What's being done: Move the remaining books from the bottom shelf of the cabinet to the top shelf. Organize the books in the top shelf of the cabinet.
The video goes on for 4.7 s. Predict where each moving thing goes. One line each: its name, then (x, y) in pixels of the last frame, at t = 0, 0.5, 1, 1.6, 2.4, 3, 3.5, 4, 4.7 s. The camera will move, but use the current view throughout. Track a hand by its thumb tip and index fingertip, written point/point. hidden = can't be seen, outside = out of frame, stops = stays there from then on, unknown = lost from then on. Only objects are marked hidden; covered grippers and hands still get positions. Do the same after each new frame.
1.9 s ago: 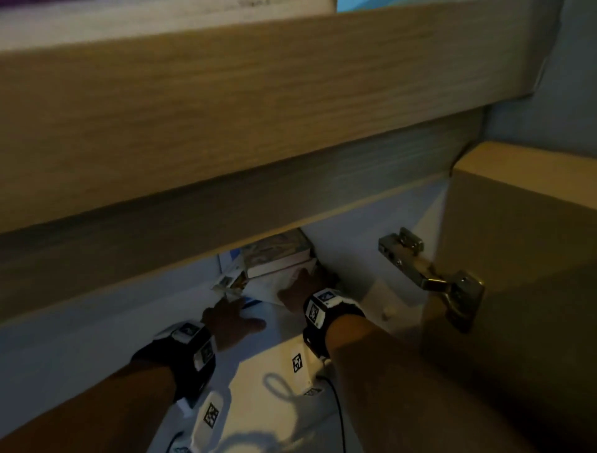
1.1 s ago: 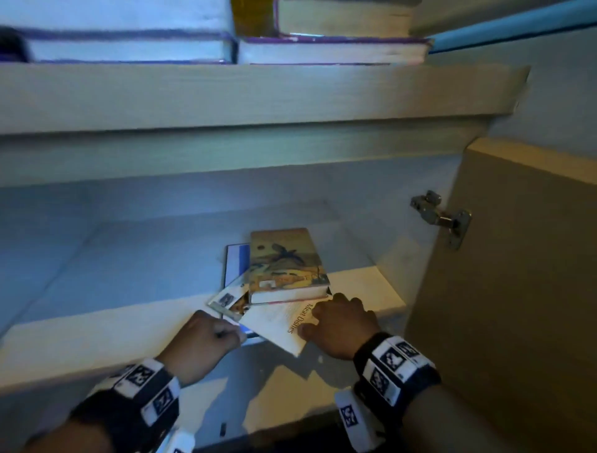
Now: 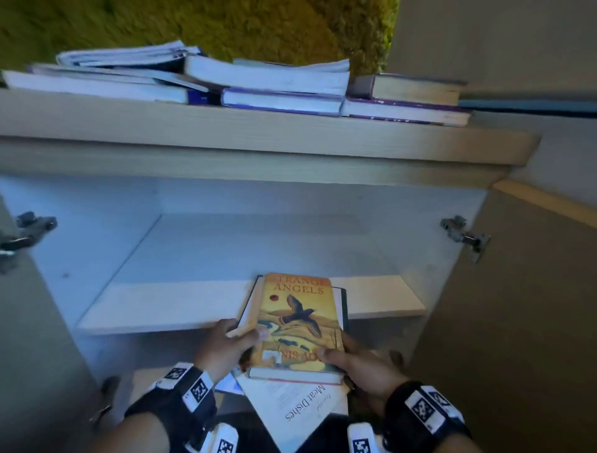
yellow Strange Angels book: (297, 325) (282, 149) hidden outside outside outside outside outside outside
white Meat Dishes cookbook: (294, 397) (283, 314) hidden outside outside outside stops
stack of large blue photo-cover books: (291, 332) (279, 246) outside (47, 75) (45, 129) (17, 109) stops
blue spiral notebook: (126, 50) (126, 50) (126, 50) (126, 50) (126, 50) (126, 50) (126, 50) (126, 50) (129, 32)

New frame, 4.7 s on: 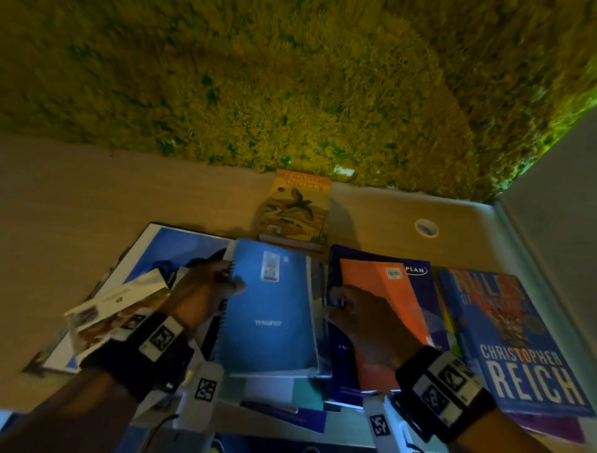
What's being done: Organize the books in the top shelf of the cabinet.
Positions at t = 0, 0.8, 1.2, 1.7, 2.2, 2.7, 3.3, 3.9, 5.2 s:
blue spiral notebook: (268, 308) (245, 303) (247, 309) (246, 323) (245, 339) (244, 311) (257, 308) (223, 253) (391, 253)
mountain-cover notebook: (319, 313) (331, 287) (350, 252) (262, 298) (278, 252) (306, 282) (343, 261) (365, 244) (404, 213)
left hand: (246, 288)/(249, 281) (217, 284)/(218, 274) (246, 276)/(228, 250) (256, 271)/(259, 243) (241, 256)/(253, 222) (248, 326)/(244, 275) (236, 375)/(250, 327) (162, 230)/(173, 229) unknown
right hand: (324, 305)/(327, 302) (360, 268)/(346, 268) (364, 218)/(376, 239) (303, 245)/(297, 220) (333, 258)/(331, 263) (336, 279)/(324, 261) (376, 265)/(369, 258) (398, 254)/(387, 252) (440, 219)/(432, 212)

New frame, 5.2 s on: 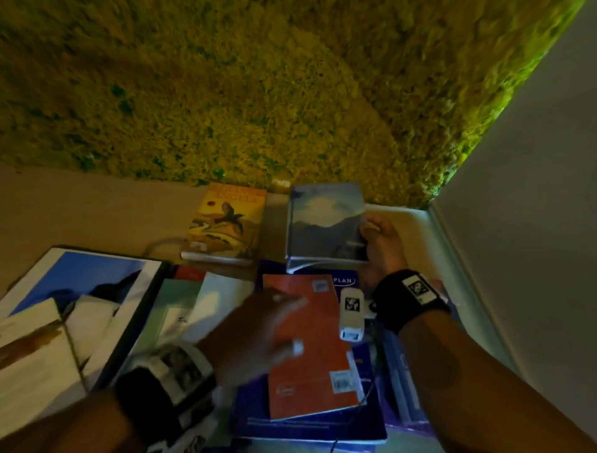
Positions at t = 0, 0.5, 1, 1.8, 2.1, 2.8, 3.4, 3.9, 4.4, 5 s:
white Meat Dishes cookbook: (33, 364) (33, 364) (33, 364) (33, 364) (33, 364) (33, 364) (33, 364) outside outside outside
blue spiral notebook: (322, 264) (342, 234) stops
mountain-cover notebook: (326, 224) (309, 232) (298, 226) stops
orange Constitution booklet: (310, 344) (299, 305) (286, 256) (334, 253) (334, 249) (207, 207) (126, 211) stops
right hand: (361, 228)/(355, 222) (340, 238)/(337, 240) (374, 264)/(366, 265) (361, 253)/(341, 252) (370, 239)/(343, 235) (239, 233)/(237, 215) (144, 249)/(145, 254) (47, 359)/(75, 350) (52, 281)/(37, 273) (70, 281)/(67, 263)

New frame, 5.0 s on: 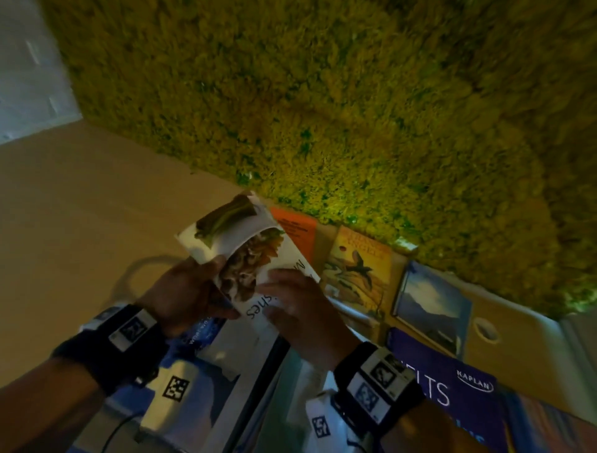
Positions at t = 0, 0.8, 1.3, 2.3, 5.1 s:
white Meat Dishes cookbook: (248, 255) (286, 243) (281, 232) (289, 253) (269, 239)
stack of large blue photo-cover books: (191, 388) (191, 388) (191, 388) (152, 365) (58, 287)
orange Constitution booklet: (297, 232) (297, 232) (297, 232) (297, 232) (267, 281)
left hand: (227, 251)/(241, 253) (240, 231)/(248, 247) (254, 257)/(248, 251) (134, 312)/(131, 315) (246, 247)/(248, 244)
right hand: (265, 306)/(258, 285) (334, 242)/(333, 230) (290, 261)/(296, 272) (219, 371)/(230, 342) (286, 255)/(284, 258)

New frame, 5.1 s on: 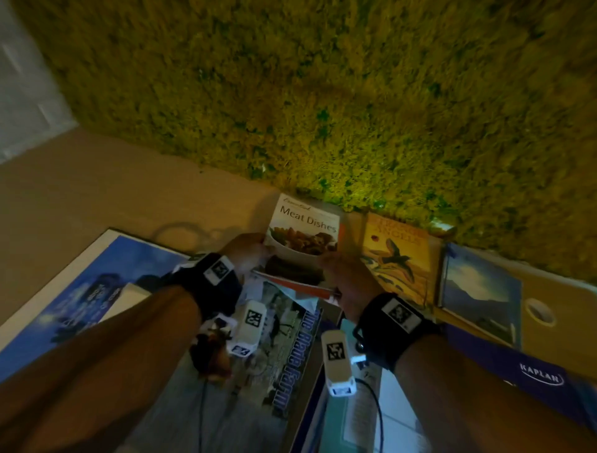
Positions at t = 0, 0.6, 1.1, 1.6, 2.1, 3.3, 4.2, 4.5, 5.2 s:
white Meat Dishes cookbook: (300, 243) (231, 354) (237, 359) (238, 349) (298, 319) (329, 314) (312, 334) (243, 362) (228, 339)
orange Constitution booklet: (300, 286) (215, 424) (209, 418) (209, 418) (274, 377) (303, 367) (293, 405) (242, 436) (204, 417)
glossy magazine: (244, 369) (244, 369) (244, 369) (244, 369) (244, 369) (202, 364) (225, 348) (257, 338) (257, 338)
left hand: (271, 250)/(274, 247) (202, 368)/(193, 362) (221, 360)/(203, 345) unknown
right hand: (318, 256)/(316, 259) (239, 416)/(250, 383) (237, 421)/(249, 375) (269, 351)/(284, 327) (320, 302)/(319, 280) (361, 297)/(352, 286) (345, 313)/(333, 302) (279, 319)/(284, 308) (241, 366)/(254, 355)

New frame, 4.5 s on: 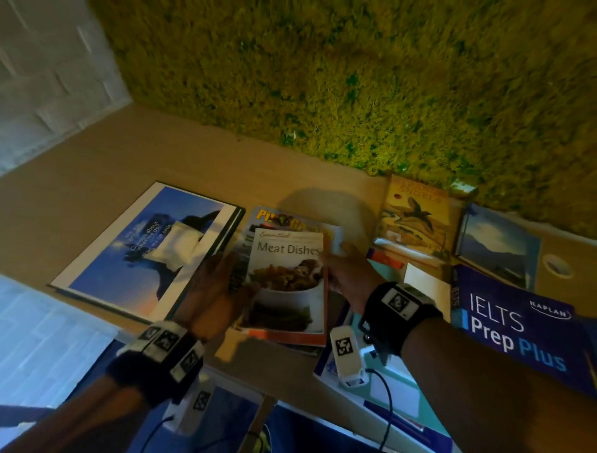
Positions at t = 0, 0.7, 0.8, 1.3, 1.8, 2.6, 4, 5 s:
white Meat Dishes cookbook: (285, 282) (271, 267) (271, 268) (260, 264) (260, 264) (260, 264) (260, 264) hidden
orange Constitution booklet: (285, 336) (254, 322) (254, 322) (241, 317) (241, 317) (241, 317) hidden hidden
thin white notebook: (426, 294) (426, 294) (426, 294) (471, 338) (595, 371) (563, 331) (387, 299) outside
left hand: (253, 288)/(245, 258) (252, 289)/(247, 258) (252, 293)/(247, 264) (385, 334)/(383, 298) (461, 337)/(443, 337) (429, 279)/(437, 275) (295, 283)/(304, 269) (504, 265)/(496, 253)
right hand: (314, 249)/(317, 244) (283, 284)/(292, 279) (279, 292)/(285, 288) (423, 296)/(414, 296) (458, 320)/(445, 313) (447, 286)/(428, 282) (372, 267)/(362, 259) (531, 255)/(530, 266)

